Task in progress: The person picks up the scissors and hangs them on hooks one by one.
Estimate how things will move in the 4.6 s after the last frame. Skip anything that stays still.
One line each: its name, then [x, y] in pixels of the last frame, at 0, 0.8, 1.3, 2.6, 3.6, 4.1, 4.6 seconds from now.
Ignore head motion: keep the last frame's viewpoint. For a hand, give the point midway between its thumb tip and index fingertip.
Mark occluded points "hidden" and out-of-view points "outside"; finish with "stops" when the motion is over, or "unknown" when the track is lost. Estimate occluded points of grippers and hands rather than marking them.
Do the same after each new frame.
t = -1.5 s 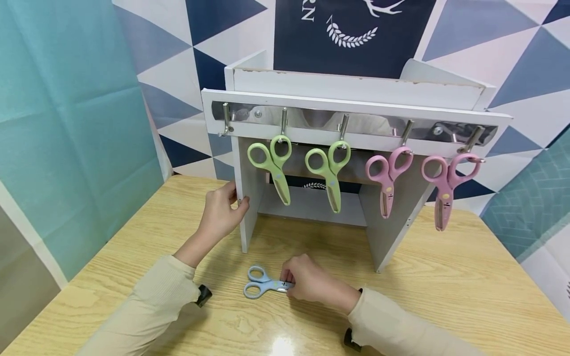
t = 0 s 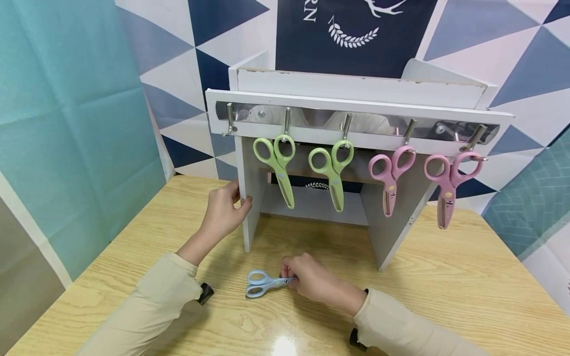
light blue scissors: [270, 284] [273, 269] [275, 263] [279, 255] [277, 245] [273, 232] [267, 216]
right hand: [297, 282] [296, 276] [298, 273] [299, 262] [300, 253] [296, 245] [288, 231]

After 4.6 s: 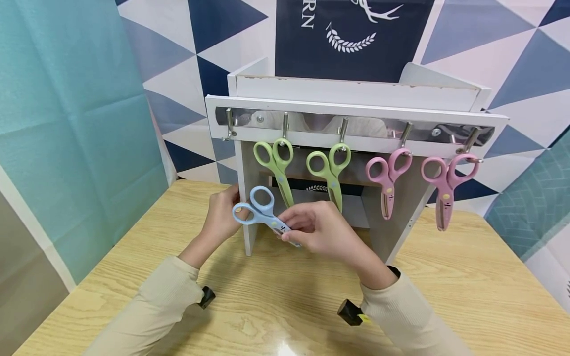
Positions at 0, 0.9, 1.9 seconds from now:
light blue scissors: [266, 219] [247, 191] [232, 170]
right hand: [288, 234] [269, 208] [255, 187]

